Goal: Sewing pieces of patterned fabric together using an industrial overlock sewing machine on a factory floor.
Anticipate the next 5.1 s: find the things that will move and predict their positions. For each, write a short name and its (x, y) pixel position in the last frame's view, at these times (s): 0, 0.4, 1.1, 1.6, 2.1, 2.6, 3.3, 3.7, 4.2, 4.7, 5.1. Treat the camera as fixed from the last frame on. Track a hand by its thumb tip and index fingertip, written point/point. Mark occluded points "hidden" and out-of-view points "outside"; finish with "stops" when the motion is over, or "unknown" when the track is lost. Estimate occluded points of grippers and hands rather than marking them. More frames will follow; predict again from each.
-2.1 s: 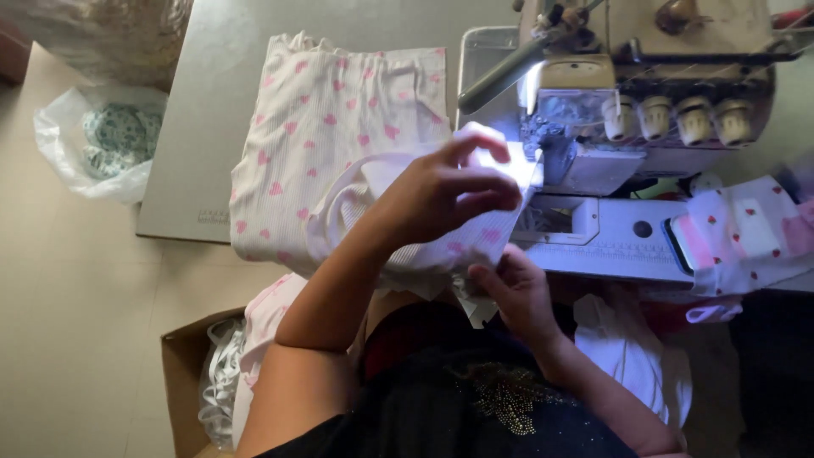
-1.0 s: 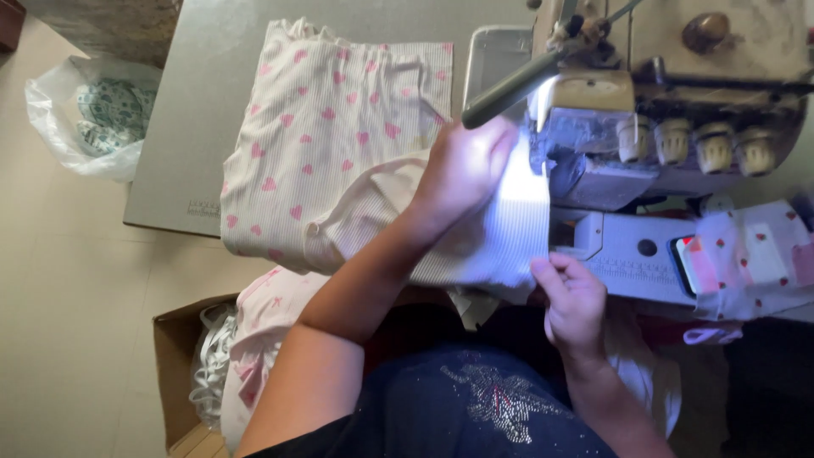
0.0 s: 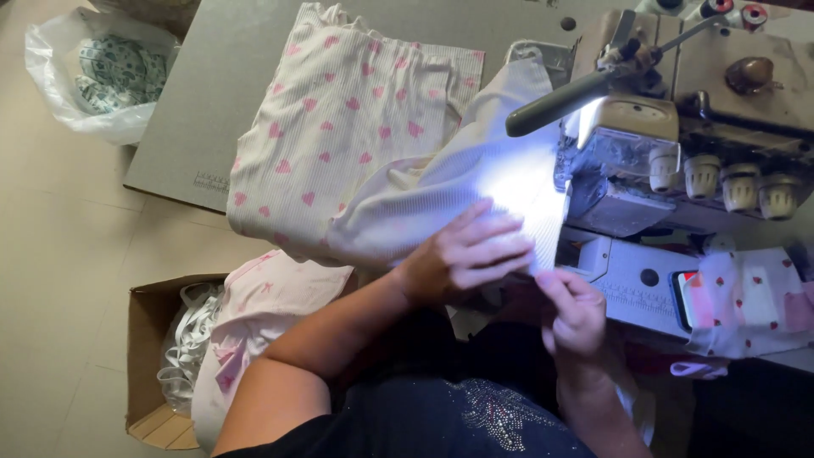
white ribbed fabric piece with pink hearts: (464, 178) (470, 214) (526, 315) (530, 379) (516, 346) (592, 371) (553, 375) (536, 360) (410, 311) (238, 261) (450, 302)
left hand: (514, 268)/(535, 264) (522, 175)/(531, 162) (499, 275)/(496, 268) (525, 399)/(565, 316) (488, 276)/(487, 273) outside (591, 366)/(637, 350) (589, 323)/(593, 311) unknown
right hand: (545, 272)/(541, 271) (570, 205)/(545, 228) (626, 396)/(592, 373) (595, 364)/(603, 348) (576, 342)/(584, 358) (692, 227)/(692, 221) (593, 300)/(613, 261) (556, 351)/(614, 328) (454, 322)/(460, 309) (375, 357)/(382, 348) (479, 363)/(476, 357)

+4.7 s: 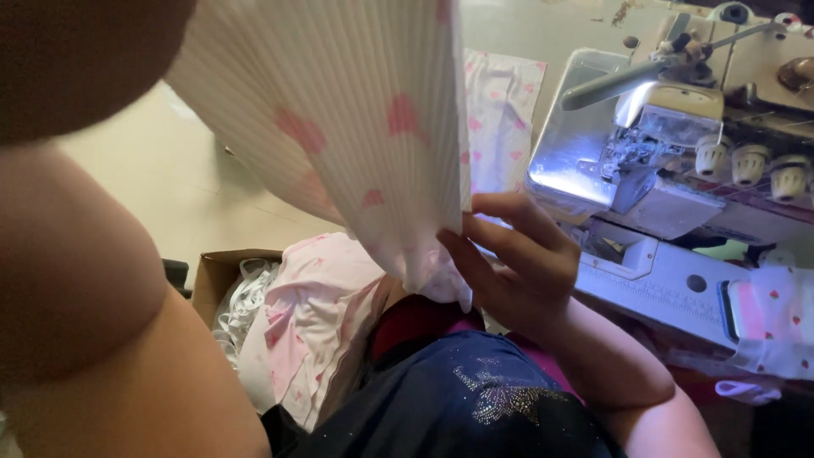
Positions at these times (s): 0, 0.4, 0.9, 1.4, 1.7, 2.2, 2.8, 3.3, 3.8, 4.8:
white ribbed fabric piece with pink hearts: (369, 140) (498, 260) (550, 262) (562, 224) (561, 194) (554, 205) (553, 211) (565, 176) (556, 174) (560, 186)
left hand: (386, 20)/(409, 10) (539, 168)/(541, 175) (611, 185)/(609, 178) (618, 123)/(617, 120) (616, 72)/(605, 68) (514, 281)/(492, 273) (486, 277)/(476, 265) (498, 249)/(486, 200) (544, 125)/(524, 64) (531, 162)/(520, 149)
right hand: (449, 235)/(457, 223) (517, 329)/(514, 324) (544, 334)/(536, 329) (568, 297)/(561, 288) (595, 236)/(594, 228) (541, 298)/(543, 300) (565, 294)/(563, 292) (584, 269)/(592, 268) (613, 206)/(627, 205) (586, 235)/(588, 238)

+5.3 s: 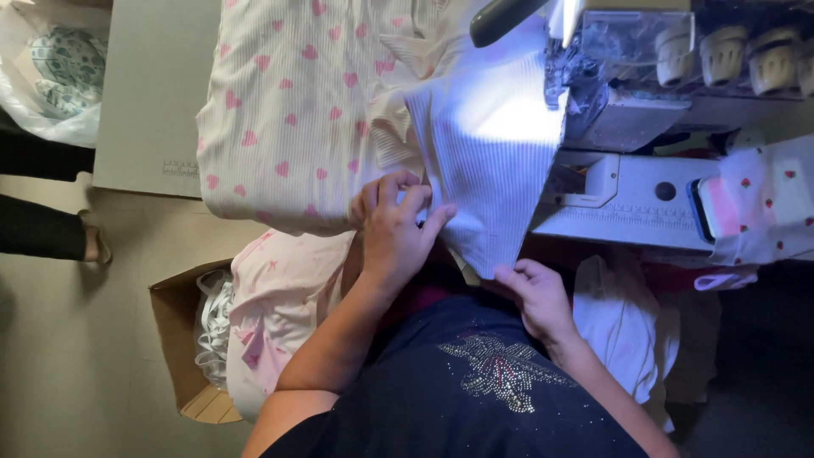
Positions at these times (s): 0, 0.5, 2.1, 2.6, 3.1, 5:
white ribbed fabric piece with pink hearts: (477, 146) (480, 102) (526, 276) hidden hidden hidden
white ribbed fabric piece with pink hearts: (299, 108) (299, 108) (299, 108) (348, 98) (290, 136) (417, 224)
left hand: (451, 210)/(427, 198) (498, 170)/(499, 132) outside outside outside (337, 143)/(328, 104)
right hand: (503, 268)/(507, 274) (517, 295)/(522, 260) (616, 414)/(609, 366) unknown

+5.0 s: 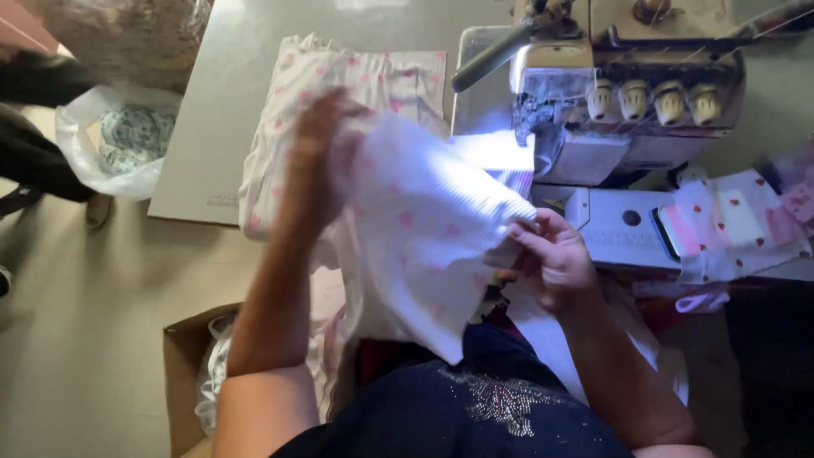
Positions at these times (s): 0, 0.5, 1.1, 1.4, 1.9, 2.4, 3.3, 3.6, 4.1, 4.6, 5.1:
white ribbed fabric piece with pink hearts: (420, 223) (458, 226) (470, 215) (473, 207) (455, 182) (453, 193) (424, 179) (472, 230) (511, 278) (425, 198) (422, 193)
left hand: (362, 150)/(358, 121) (517, 146)/(523, 136) (513, 129)/(509, 128) (513, 107)/(510, 110) (497, 256)/(491, 232) (479, 271)/(490, 262) (481, 198)/(482, 179) (463, 203)/(461, 192) (467, 251)/(531, 244) (391, 139)/(408, 105) (446, 192)/(446, 201)
right hand: (515, 232)/(521, 224) (510, 247)/(509, 244) (517, 246)/(522, 243) (519, 232)/(523, 230) (506, 261)/(505, 262) (506, 296)/(511, 295) (522, 170)/(500, 189) (504, 236)/(493, 231) (509, 304)/(503, 252) (528, 177)/(531, 173) (534, 186)/(534, 173)

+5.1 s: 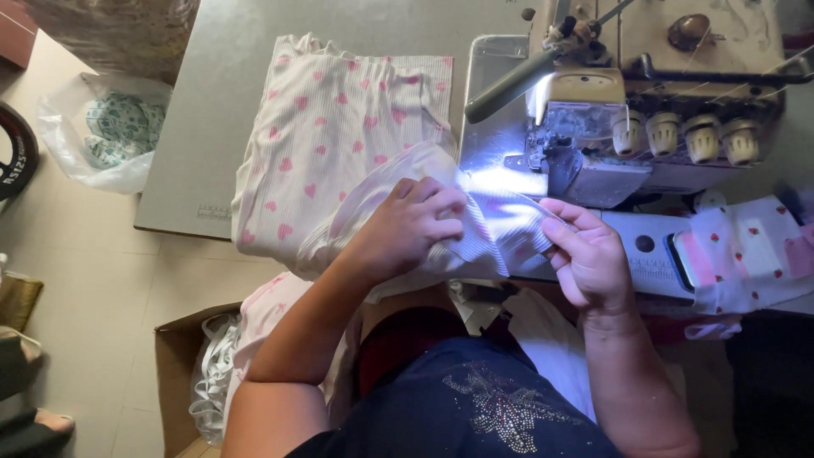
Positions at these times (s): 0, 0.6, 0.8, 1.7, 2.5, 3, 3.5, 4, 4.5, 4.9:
white ribbed fabric piece with pink hearts: (426, 223) (433, 223) (419, 212) (444, 242) (479, 225) (467, 217) (463, 201) (465, 224) (499, 294) (519, 297)
left hand: (454, 228)/(453, 239) (471, 223)/(464, 217) (497, 239)/(494, 234) (517, 172)/(513, 173) (531, 142)/(528, 134) (501, 325)/(493, 286) (494, 276)/(520, 268) (504, 154)/(513, 148) (561, 276)/(564, 224) (436, 215)/(448, 223)
right hand: (547, 218)/(547, 202) (562, 216)/(560, 202) (559, 216)/(555, 199) (491, 257)/(494, 251) (537, 245)/(531, 246) (505, 310)/(507, 314) (521, 285)/(536, 258) (539, 196)/(537, 181) (574, 216)/(565, 214) (636, 349)/(627, 349)

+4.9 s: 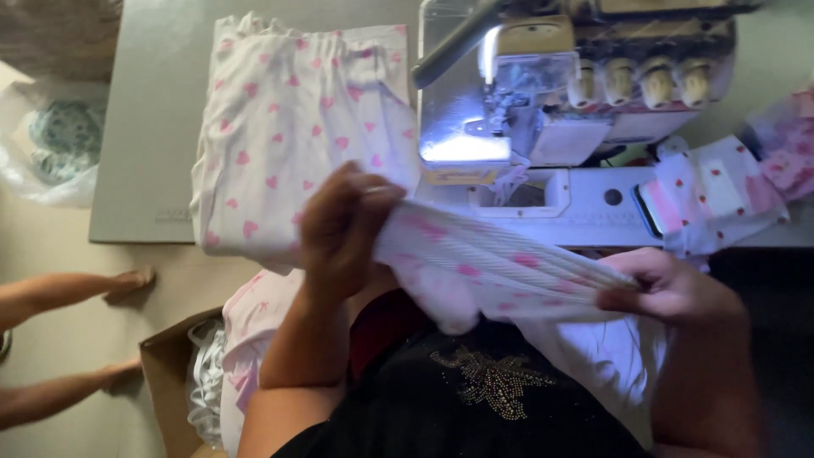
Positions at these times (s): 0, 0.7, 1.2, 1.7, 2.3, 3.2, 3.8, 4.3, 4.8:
white ribbed fabric piece with pink hearts: (483, 267) (517, 265) (504, 267) (500, 321) (462, 257) (468, 224) (466, 174) (462, 176) (465, 201)
left hand: (384, 192)/(397, 199) (500, 310)/(510, 254) (394, 251)/(369, 260) (536, 297)/(561, 281) (476, 217)/(465, 208) (482, 141)/(480, 137) (440, 104)/(437, 91) (453, 275)/(428, 264) (437, 304)/(436, 304)
right hand: (605, 303)/(597, 304) (553, 239)/(538, 232) (609, 234)/(592, 221) (538, 196)/(542, 187) (453, 260)/(477, 254) (490, 288)/(485, 279) (505, 251)/(516, 238) (470, 264)/(478, 263) (486, 300)/(496, 299)

